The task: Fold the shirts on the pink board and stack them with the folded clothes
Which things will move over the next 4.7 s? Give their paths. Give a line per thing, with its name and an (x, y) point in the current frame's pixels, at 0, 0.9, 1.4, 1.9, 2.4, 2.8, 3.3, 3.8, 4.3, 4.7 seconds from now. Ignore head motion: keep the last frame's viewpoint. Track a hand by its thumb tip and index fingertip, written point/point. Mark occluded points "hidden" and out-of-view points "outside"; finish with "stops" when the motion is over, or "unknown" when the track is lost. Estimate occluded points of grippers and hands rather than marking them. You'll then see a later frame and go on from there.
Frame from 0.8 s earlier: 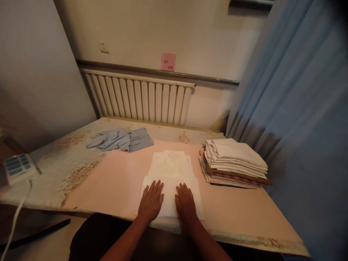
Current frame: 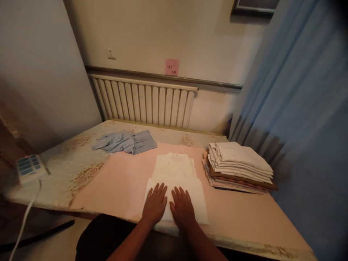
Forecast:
left hand: (165, 197)/(168, 187) (178, 198)/(180, 189) (175, 196)/(176, 185) (166, 194)/(167, 183) stops
right hand: (173, 201)/(172, 191) (182, 201)/(180, 191) stops

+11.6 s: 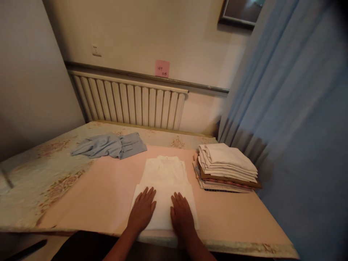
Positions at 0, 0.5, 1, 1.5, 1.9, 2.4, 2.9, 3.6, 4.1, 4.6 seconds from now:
right hand: (174, 207)/(171, 197) (174, 207)/(171, 197) (174, 207)/(171, 197) (174, 207)/(171, 197) (174, 207)/(171, 197) (174, 207)/(171, 196) (175, 207)/(170, 195) (167, 210)/(161, 197) (176, 205)/(172, 194) (175, 226)/(175, 207)

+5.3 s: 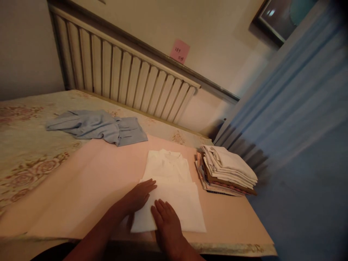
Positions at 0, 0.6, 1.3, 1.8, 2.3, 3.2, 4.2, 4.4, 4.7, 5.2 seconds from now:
white shirt: (169, 189) (171, 188) (170, 188) (168, 186) (167, 186) (167, 181) (167, 180) (167, 180) (166, 181) (168, 187)
left hand: (145, 194)/(156, 187) (148, 195)/(156, 188) (150, 194)/(156, 191) (150, 189)/(155, 184) (151, 186)/(156, 182) unknown
right hand: (159, 225)/(152, 208) (166, 212)/(160, 202) (198, 225)/(194, 210) (199, 207)/(193, 196) (189, 194)/(183, 187) (190, 185)/(188, 189) (193, 184)/(191, 187) (192, 184)/(191, 188) (191, 184)/(191, 188) (194, 191)/(194, 194)

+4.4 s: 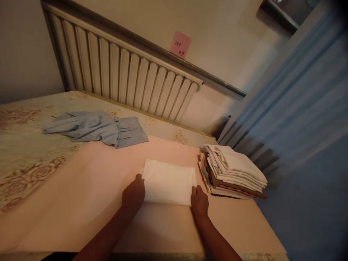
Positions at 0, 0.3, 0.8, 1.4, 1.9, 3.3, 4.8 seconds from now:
white shirt: (169, 183) (168, 183) (169, 190) (175, 203) (170, 202) (175, 204) (172, 202)
left hand: (142, 180)/(141, 182) (141, 182)/(140, 184) (141, 192)/(139, 192) (154, 205)/(154, 192) (183, 207)/(184, 193) (162, 199)/(159, 185) (147, 201)/(141, 192)
right hand: (195, 187)/(194, 191) (194, 187)/(194, 191) (198, 195)/(198, 198) (205, 208)/(203, 209) (205, 209)/(203, 206) (211, 202)/(207, 193) (202, 208)/(202, 201)

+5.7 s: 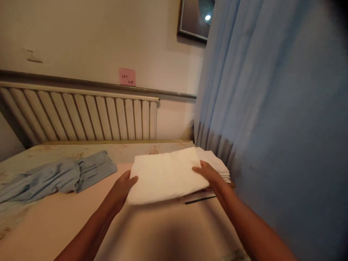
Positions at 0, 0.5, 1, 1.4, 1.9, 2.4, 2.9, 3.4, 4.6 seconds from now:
white shirt: (166, 175) (203, 154) (202, 161) (202, 164) stops
light blue shirt: (60, 178) (60, 178) (60, 178) (60, 178) (60, 178) (60, 178) (60, 178) (60, 178) (76, 180)
left hand: (140, 178)/(140, 171) (186, 150)/(185, 148) (182, 155)/(177, 149) (200, 164)/(198, 159) (199, 166)/(197, 160) (199, 167)/(197, 160) (191, 175)/(187, 167) (116, 219)/(121, 218) (79, 219)/(82, 217)
right hand: (191, 169)/(190, 165) (220, 148)/(220, 148) (221, 149)/(222, 146) (199, 160)/(197, 155) (199, 160)/(197, 155) (199, 161)/(198, 156) (203, 161)/(204, 156) (196, 152)/(197, 150) (78, 196)/(79, 195)

